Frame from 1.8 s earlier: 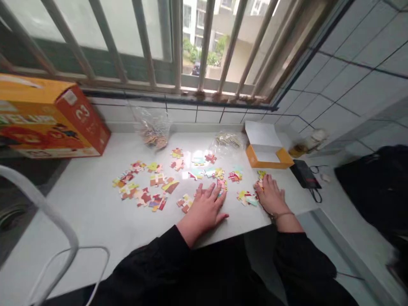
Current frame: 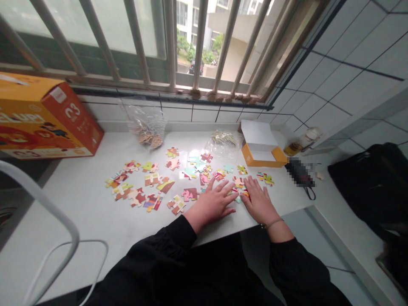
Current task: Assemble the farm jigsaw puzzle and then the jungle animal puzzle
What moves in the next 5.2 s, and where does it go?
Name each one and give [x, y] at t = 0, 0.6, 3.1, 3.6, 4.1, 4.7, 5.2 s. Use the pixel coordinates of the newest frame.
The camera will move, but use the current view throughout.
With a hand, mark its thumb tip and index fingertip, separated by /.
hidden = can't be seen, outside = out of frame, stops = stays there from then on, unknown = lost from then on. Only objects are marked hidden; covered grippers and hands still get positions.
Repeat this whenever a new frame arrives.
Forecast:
left hand: [235, 210]/[238, 194] [231, 215]/[230, 197] [155, 200]/[159, 196] [171, 218]/[175, 213] [166, 215]/[170, 205] [123, 181]/[114, 182] [128, 178]/[116, 178]
right hand: [243, 193]/[244, 179] [245, 202]/[242, 191] [221, 269]/[214, 270] unknown

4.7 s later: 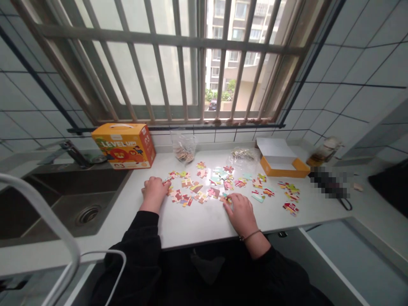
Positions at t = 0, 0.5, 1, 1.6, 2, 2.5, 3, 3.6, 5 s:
teal and brown puzzle piece: [226, 196] [222, 200] [227, 199] [228, 209] [221, 218] stops
orange, white and green puzzle piece: hidden [164, 178] [219, 217] [218, 208] [219, 206] stops
left hand: [169, 182]/[163, 184] [175, 177]/[167, 177] [214, 221]/[220, 214] [221, 220]/[216, 204] [217, 221]/[218, 210] [220, 229]/[222, 214] [219, 224]/[220, 212] [221, 224]/[220, 220] [218, 221]/[220, 215]
right hand: [226, 203]/[226, 198] [226, 204]/[224, 200] [234, 203]/[229, 203] [234, 203]/[232, 204] [226, 211]/[222, 213] [230, 208]/[226, 208] [229, 213]/[225, 214] [230, 211]/[224, 209] [227, 213]/[221, 213]

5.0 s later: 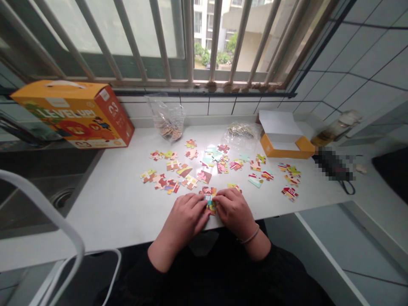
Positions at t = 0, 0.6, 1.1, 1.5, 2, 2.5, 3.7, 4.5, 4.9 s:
teal and brown puzzle piece: [212, 207] [211, 209] [209, 209] [209, 209] [209, 209] [210, 213] [204, 212] [203, 207] [203, 205]
orange, white and green puzzle piece: [209, 193] [209, 194] [211, 194] [211, 194] [211, 194] [210, 197] [206, 196] [203, 192] [201, 191]
pink and brown puzzle piece: [204, 176] [204, 176] [204, 176] [204, 176] [204, 176] [204, 176] [204, 176] [208, 175] [220, 175]
left hand: [207, 212]/[210, 205] [210, 219]/[211, 207] [209, 215]/[209, 192] [210, 217]/[208, 193] [211, 218]/[208, 194] [212, 223]/[209, 198] [197, 214]/[202, 200] [210, 222]/[214, 215] [200, 210]/[205, 201]
right hand: [218, 202]/[212, 202] [236, 193]/[230, 190] [287, 170]/[286, 162] [285, 169]/[280, 163] [275, 164]/[273, 162] [223, 193]/[220, 194] [208, 208]/[204, 205] [208, 198]/[204, 187] [223, 199]/[218, 187]

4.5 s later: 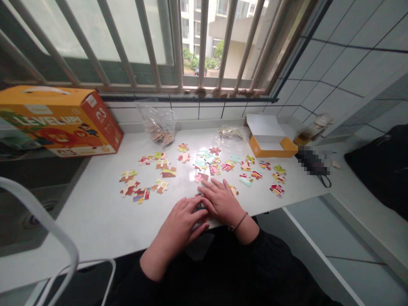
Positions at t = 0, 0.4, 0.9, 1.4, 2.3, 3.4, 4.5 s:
mint puzzle piece with red detail: hidden hidden hidden hidden hidden [214, 161] [202, 168]
pink and brown puzzle piece: [201, 178] [213, 178] [212, 179] hidden hidden [214, 179] [214, 179]
left hand: [205, 223]/[209, 216] [196, 213]/[199, 204] [192, 211]/[196, 201] [191, 211]/[195, 201] [192, 213]/[197, 203] [193, 215]/[196, 206] [194, 211]/[192, 193]
right hand: [203, 200]/[198, 190] [217, 200]/[212, 189] [212, 185]/[213, 169] [202, 174]/[203, 160] [207, 165]/[210, 161] [214, 162]/[215, 163] [203, 168]/[205, 167]

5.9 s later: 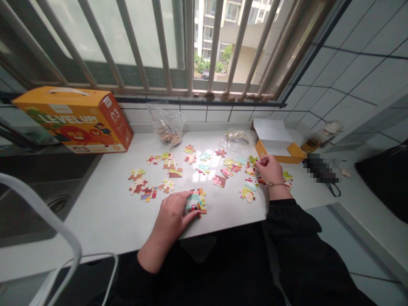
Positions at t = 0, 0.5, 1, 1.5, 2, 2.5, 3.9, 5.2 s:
teal and brown puzzle piece: [203, 212] hidden hidden hidden hidden hidden [186, 212] [192, 217]
orange, white and green puzzle piece: [201, 194] hidden hidden hidden hidden hidden [182, 197] [190, 201]
mint puzzle piece with red detail: [193, 203] [190, 203] [187, 205] [188, 204] [191, 205] [190, 201] [208, 195] [219, 184]
lime green puzzle piece: [253, 161] [200, 200] [190, 215] [193, 214] [193, 217] [194, 215] [207, 208] [220, 193]
left hand: [197, 210]/[194, 193] [197, 210]/[193, 193] [191, 222]/[190, 211] [191, 221]/[191, 216] [193, 224]/[191, 218] [189, 221]/[192, 214] [183, 221]/[188, 213] [188, 226]/[192, 214]
right hand: [254, 163]/[260, 161] [204, 194]/[205, 184] [193, 209]/[191, 201] [192, 218]/[189, 205] [198, 224]/[196, 217] [195, 226]/[189, 208] [213, 210]/[204, 204] [264, 186]/[262, 183]

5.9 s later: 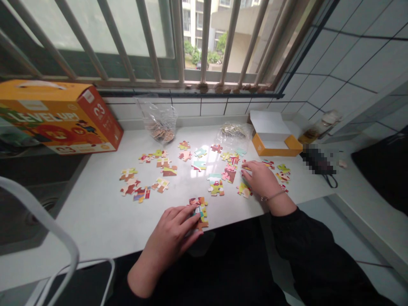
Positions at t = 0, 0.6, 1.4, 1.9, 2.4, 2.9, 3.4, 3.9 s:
red barn window puzzle piece: [234, 159] [236, 156] [193, 192] stops
red and orange striped puzzle piece: [258, 179] [258, 179] [258, 179] [258, 179] [258, 179] [259, 180] [260, 180] [213, 186]
right hand: [243, 171]/[241, 168] [235, 162]/[233, 152] [195, 193]/[197, 188] [194, 198]/[195, 188] [196, 197]/[197, 197] [263, 184]/[259, 178] [264, 183]/[265, 174] [219, 188]/[217, 181]

